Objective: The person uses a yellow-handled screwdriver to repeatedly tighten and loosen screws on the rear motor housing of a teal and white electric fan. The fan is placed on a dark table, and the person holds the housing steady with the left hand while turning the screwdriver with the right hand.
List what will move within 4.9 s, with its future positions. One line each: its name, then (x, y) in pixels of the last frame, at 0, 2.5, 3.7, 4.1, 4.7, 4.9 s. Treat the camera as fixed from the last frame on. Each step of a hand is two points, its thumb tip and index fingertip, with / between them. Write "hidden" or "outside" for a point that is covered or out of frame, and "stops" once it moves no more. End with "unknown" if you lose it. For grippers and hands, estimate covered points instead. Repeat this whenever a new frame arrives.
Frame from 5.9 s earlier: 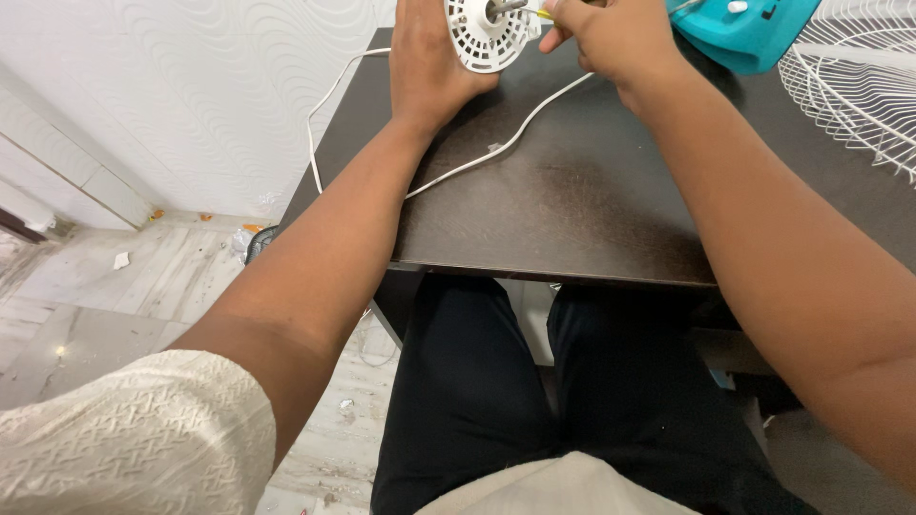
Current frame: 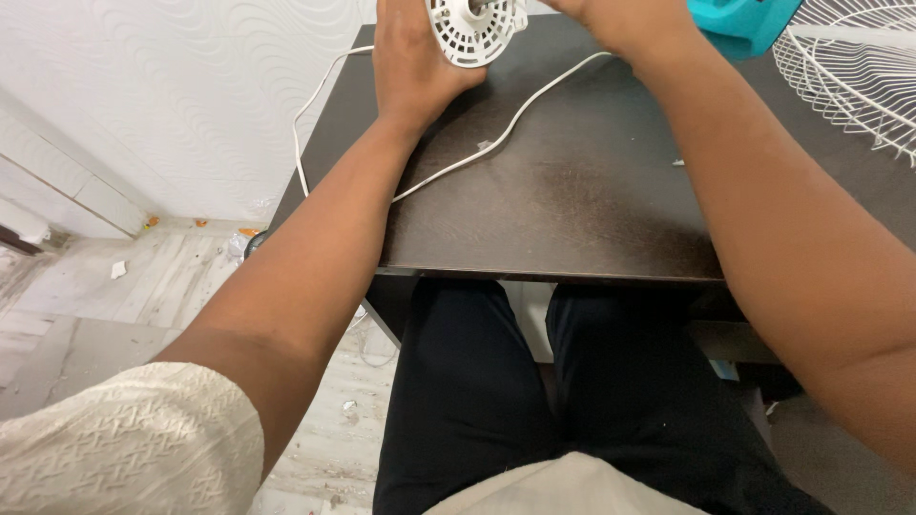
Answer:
yellow-handled screwdriver: hidden hidden hidden (553, 5) (532, 33) (538, 41)
teal and white electric fan: (474, 21) (478, 25) (479, 30) (481, 41) (455, 33) (455, 33)
left hand: (483, 54)/outside (482, 59)/(446, 7) (483, 60)/(446, 8) (467, 76)/(457, 5) (508, 51)/(512, 57) (511, 52)/(538, 67)

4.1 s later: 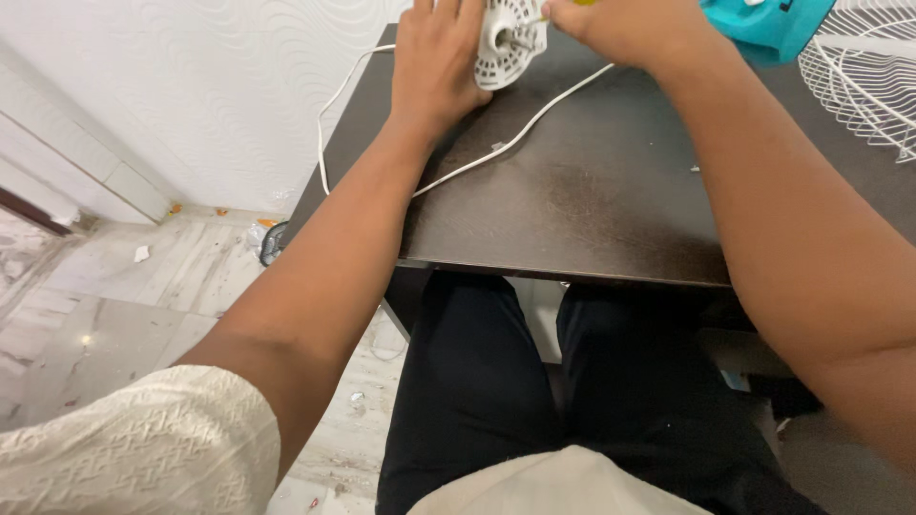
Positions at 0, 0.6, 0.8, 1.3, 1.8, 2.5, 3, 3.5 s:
yellow-handled screwdriver: (578, 4) (556, 33) (562, 41) (575, 46) (576, 56) (570, 52) (567, 51) (562, 47)
teal and white electric fan: (504, 40) (478, 31) stops
left hand: (488, 74)/(482, 4) (531, 50)/(534, 57) (533, 51)/(560, 66) (543, 26)/(575, 33) (553, 42)/(569, 42) (544, 42)/(558, 36) (541, 44)/(556, 37) (537, 37)/(558, 37)
right hand: (555, 13)/(576, 6) (551, 35)/(562, 20) (557, 50)/(551, 37) (566, 51)/(575, 30) (584, 61)/(589, 48) (577, 58)/(580, 39) (575, 58)/(576, 38) (573, 50)/(575, 39)

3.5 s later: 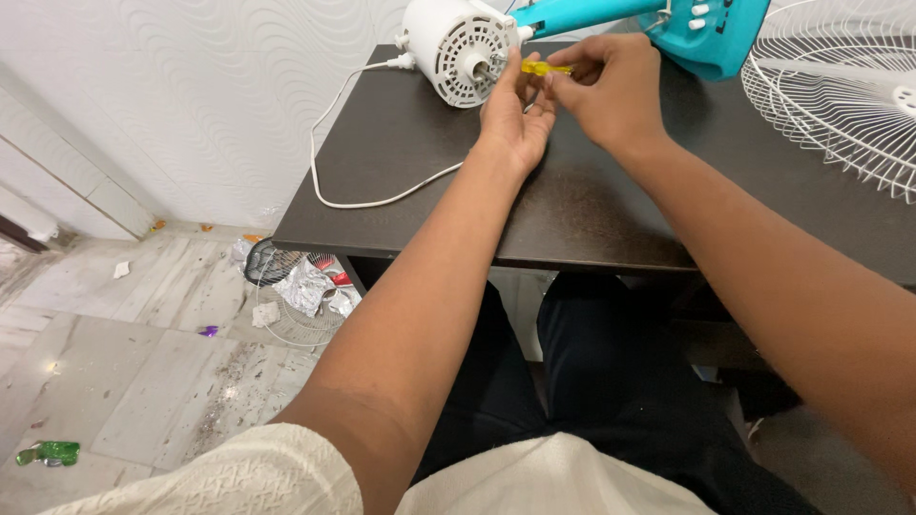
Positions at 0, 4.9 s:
left hand: (515, 56)/(534, 57) (505, 92)/(459, 19)

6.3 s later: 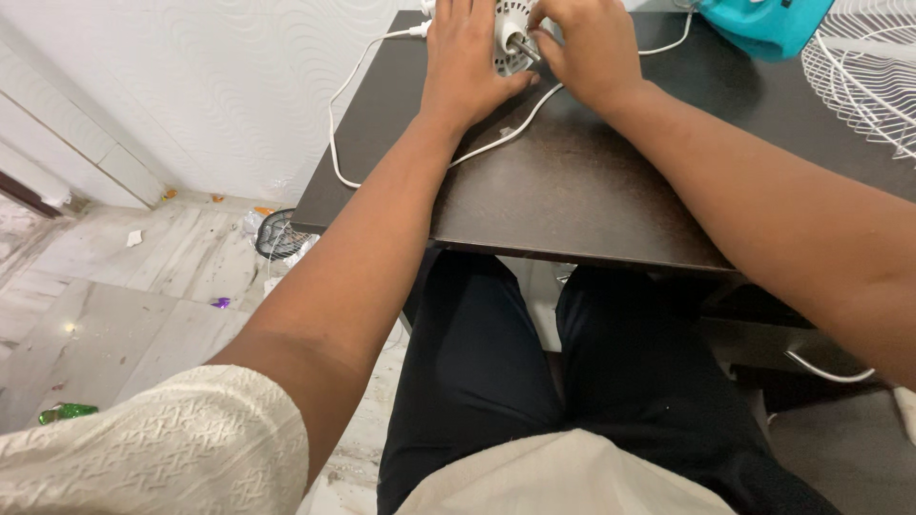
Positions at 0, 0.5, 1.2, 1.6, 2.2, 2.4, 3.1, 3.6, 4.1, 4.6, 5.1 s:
yellow-handled screwdriver: (573, 0) outside hidden hidden hidden hidden (580, 3) (575, 19) (587, 27) (560, 63) (563, 71)
teal and white electric fan: (508, 31) (494, 16) (488, 22) (486, 19) (483, 16) (482, 17) (482, 15) (506, 20) stops
left hand: (528, 77)/outside (525, 41)/(527, 64) (527, 44)/(531, 68) (529, 26)/(534, 48) (529, 11)/(540, 31) (527, 11)/(538, 30) (529, 27)/(535, 45) (502, 32)/(478, 28) (525, 65)/outside (516, 68)/outside (508, 68)/outside
right hand: (537, 36)/(542, 29) (535, 35)/(544, 28) (535, 38)/(536, 28) (532, 30)/(539, 20) (540, 24)/(545, 11) (545, 22)/(539, 9) (546, 9)/(549, 4) outside (611, 24)/(620, 28) (580, 56)/(568, 71) (579, 62)/(566, 81)

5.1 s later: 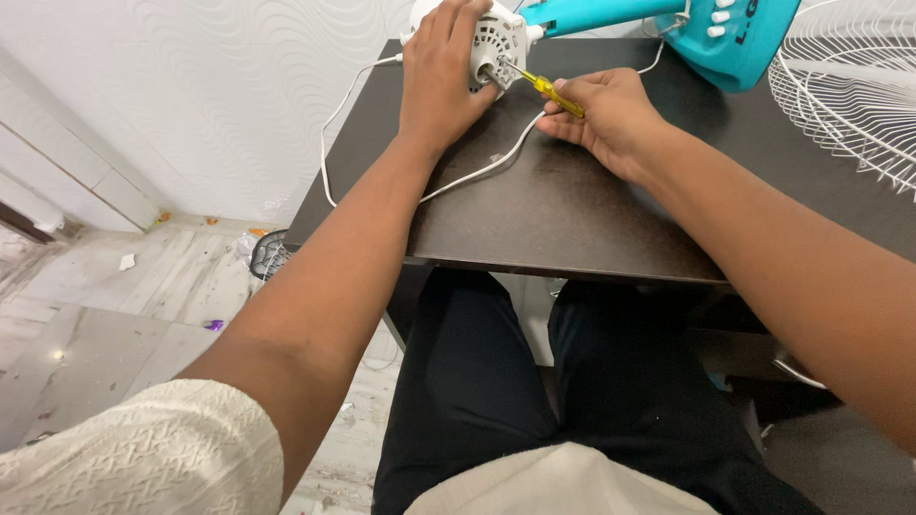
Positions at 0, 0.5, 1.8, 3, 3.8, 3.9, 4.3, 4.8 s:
yellow-handled screwdriver: (547, 89) (547, 90) (545, 16) hidden (517, 12) (516, 13) (518, 3) outside
right hand: (562, 80)/(550, 98) (561, 79)/(547, 98) (554, 6)/(560, 17) unknown

